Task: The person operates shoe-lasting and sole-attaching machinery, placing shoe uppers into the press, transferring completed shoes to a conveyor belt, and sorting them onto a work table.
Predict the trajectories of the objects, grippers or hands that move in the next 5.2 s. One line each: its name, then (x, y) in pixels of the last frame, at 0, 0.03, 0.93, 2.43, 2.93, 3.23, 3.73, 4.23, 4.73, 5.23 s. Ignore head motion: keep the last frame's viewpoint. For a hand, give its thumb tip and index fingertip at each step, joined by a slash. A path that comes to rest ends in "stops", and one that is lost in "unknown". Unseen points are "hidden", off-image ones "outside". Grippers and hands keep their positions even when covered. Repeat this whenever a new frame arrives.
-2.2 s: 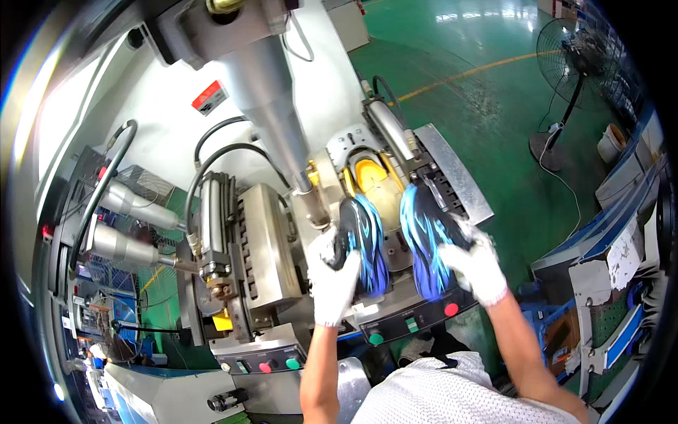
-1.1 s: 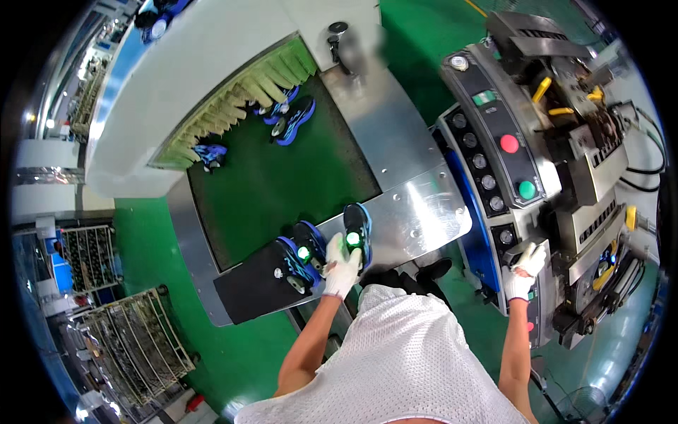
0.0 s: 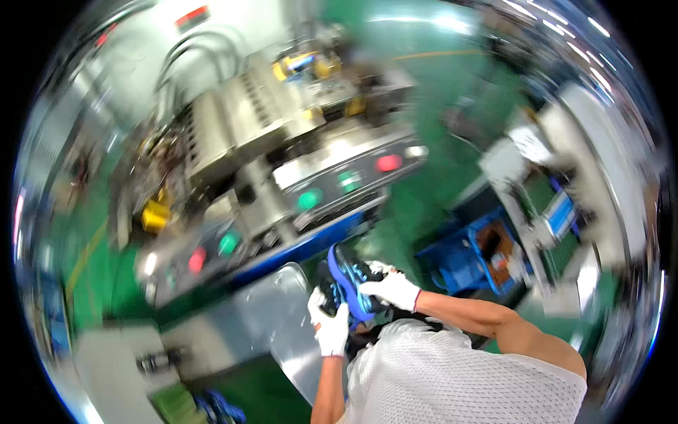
black and blue sneaker: (353, 282) (367, 272) (565, 240) hidden hidden hidden hidden hidden hidden hidden
black and blue sneaker: (332, 297) (344, 278) (553, 182) hidden hidden hidden hidden hidden hidden hidden
black and blue sneaker: (224, 408) (224, 408) hidden (262, 362) (258, 240) (274, 152) (246, 169) (187, 150) (186, 169) (186, 155)
black and blue sneaker: hidden hidden hidden (171, 163) (171, 163) (170, 161) (146, 177) (252, 345) (285, 378) (291, 373)
left hand: (346, 306)/(320, 289) (356, 299)/(331, 278) (547, 197)/(545, 178) (266, 373)/(257, 378) (189, 222)/(171, 211) (177, 169)/(163, 161) (144, 184)/(125, 183) (257, 347)/(244, 356) (298, 377)/(299, 390) (298, 372)/(294, 385)
right hand: (363, 288)/(365, 277) (377, 279)/(378, 269) (571, 228)/(581, 232) (305, 323)/(307, 313) (261, 234)/(250, 238) (303, 141)/(262, 155) (259, 163)/(250, 177) (180, 141)/(181, 136) (178, 161)/(181, 155) (174, 155)/(177, 154)

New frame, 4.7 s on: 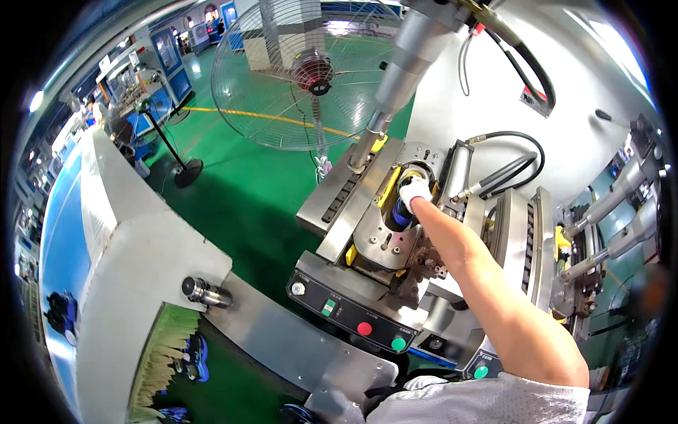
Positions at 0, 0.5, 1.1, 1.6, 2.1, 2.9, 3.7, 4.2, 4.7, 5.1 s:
black and blue sneaker: outside outside outside outside (405, 402) outside hidden hidden hidden hidden
black and blue sneaker: (406, 204) (418, 193) hidden hidden hidden hidden hidden hidden hidden hidden
black and blue sneaker: (298, 414) (305, 415) (308, 422) (296, 417) (431, 423) hidden hidden hidden hidden hidden
black and blue sneaker: (179, 418) (179, 418) (179, 418) (179, 418) (179, 418) (179, 418) (179, 418) outside outside outside
left hand: (307, 423)/outside (309, 418)/(294, 420) outside outside (400, 418)/(403, 397) outside (296, 381)/(287, 371) (175, 413)/(164, 416) outside/(210, 421) outside/(242, 417)
right hand: (406, 188)/(410, 185) (407, 180)/(408, 181) (397, 332)/(399, 298) (305, 422)/(307, 403) outside/(438, 408) unknown

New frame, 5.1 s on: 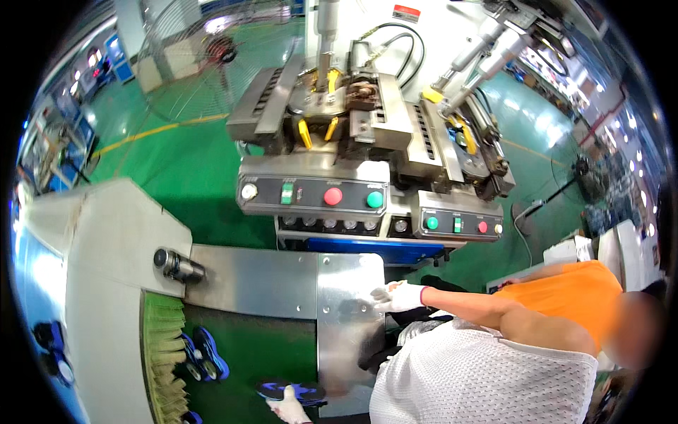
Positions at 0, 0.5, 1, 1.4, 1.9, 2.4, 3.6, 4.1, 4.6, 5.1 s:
black and blue sneaker: hidden (455, 138) (455, 138) (438, 143) (471, 178) (328, 367) (338, 391) stops
black and blue sneaker: (292, 394) (463, 218) (536, 186) (538, 193) (488, 125) (460, 138) hidden hidden (468, 102) (468, 102)
black and blue sneaker: (192, 356) hidden hidden hidden hidden hidden (237, 350) (334, 301) (441, 149) (451, 138)
left hand: (288, 388)/(266, 394) (405, 233)/(368, 203) (469, 149)/(458, 134) (444, 136)/(437, 125) (463, 185)/(461, 169) (325, 366)/(308, 368) (257, 352)/(240, 350) (336, 328)/(303, 299) (438, 176)/(401, 147) (376, 145)/(367, 121)
right hand: (375, 311)/(370, 299) (430, 256)/(396, 252) (517, 224)/(502, 212) (523, 229)/(511, 226) (476, 138)/(475, 143) (450, 138)/(453, 135) (431, 276)/(430, 250) (357, 278)/(337, 301) (431, 190)/(410, 187) (467, 160)/(438, 163)

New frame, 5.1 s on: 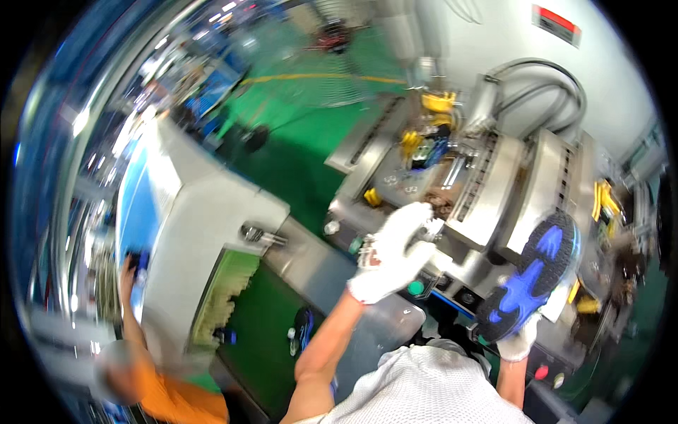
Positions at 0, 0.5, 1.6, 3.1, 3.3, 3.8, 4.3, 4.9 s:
black and blue sneaker: (428, 152) (428, 144) (353, 354) (322, 376) stops
black and blue sneaker: (530, 278) (514, 295) (458, 137) hidden hidden hidden hidden hidden
black and blue sneaker: (302, 332) (302, 332) (302, 332) (305, 328) (299, 333) (383, 381) (559, 421) (574, 388)
left hand: (427, 247)/(429, 213) (431, 155)/(417, 130) (359, 360)/(350, 357) (297, 363)/(291, 360) (300, 359)/(293, 355) (354, 345)/(350, 332) (516, 343)/(527, 318) (504, 326)/(512, 311)
right hand: (534, 310)/(514, 281) (535, 312)/(504, 280) (444, 145)/(446, 141) (320, 338)/(323, 330) (324, 333)/(325, 326) (401, 381)/(405, 380) (536, 422)/(545, 393) (548, 396)/(553, 373)

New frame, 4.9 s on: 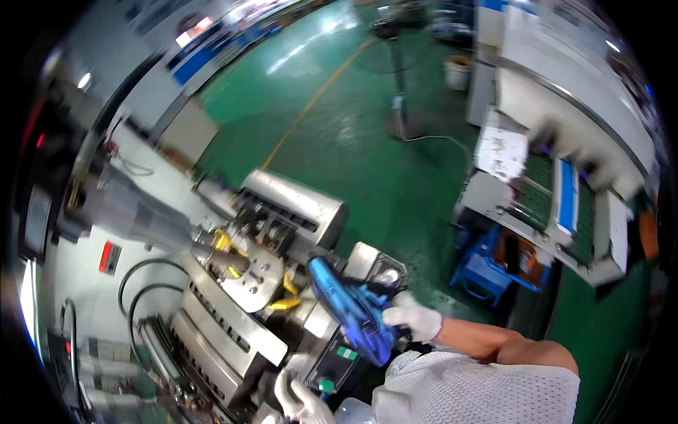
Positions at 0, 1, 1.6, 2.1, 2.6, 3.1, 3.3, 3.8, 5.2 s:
black and blue sneaker: outside outside outside outside outside outside outside outside (529, 263)
black and blue sneaker: hidden (254, 258) (254, 258) (263, 269) (281, 355) outside outside outside (569, 271)
black and blue sneaker: (355, 310) (350, 335) (363, 299) (408, 280) (231, 297) (251, 279) (248, 263) hidden hidden
left hand: (298, 380)/(288, 371) (285, 381)/(278, 371) (269, 287)/(249, 284) (264, 260)/(247, 263) (292, 371)/(267, 362) outside outside outside (528, 288)/(503, 263)
right hand: (386, 316)/(365, 308) (403, 323)/(378, 305) (395, 314)/(375, 296) (427, 316)/(419, 294) (277, 271)/(288, 259) (256, 258)/(263, 246) (255, 244)/(260, 239) (348, 361)/(317, 359) (560, 290)/(567, 276)

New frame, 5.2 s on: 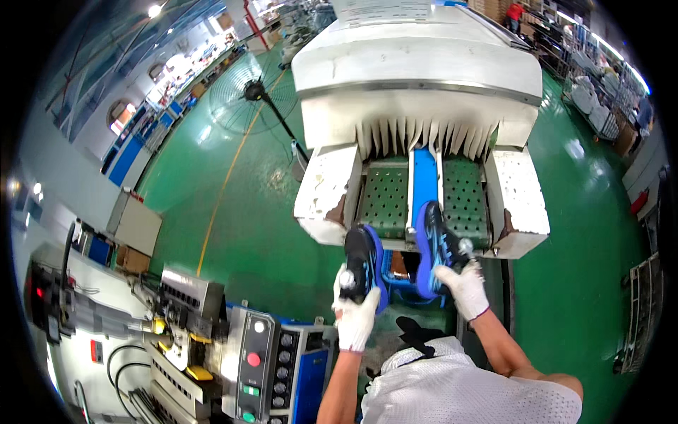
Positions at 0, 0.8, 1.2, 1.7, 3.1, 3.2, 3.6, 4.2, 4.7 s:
black and blue sneaker: (362, 265) (377, 150) hidden hidden hidden hidden hidden hidden hidden
black and blue sneaker: (440, 249) (438, 157) hidden hidden hidden hidden hidden hidden hidden
black and blue sneaker: hidden hidden outside hidden outside (181, 421) outside outside hidden
black and blue sneaker: hidden hidden outside outside (214, 422) (215, 417) (209, 420) (186, 406) (189, 413)
left hand: (380, 288)/(347, 271) (362, 363)/(352, 358) outside outside outside (191, 422)/outside outside outside outside
right hand: (438, 273)/(452, 251) (374, 308)/(364, 291) (357, 364)/(346, 353) (361, 376)/(352, 359) (227, 419)/(227, 416) (225, 416)/(226, 410) (219, 419)/(220, 411) (183, 408)/(182, 403) (189, 421)/(187, 414)

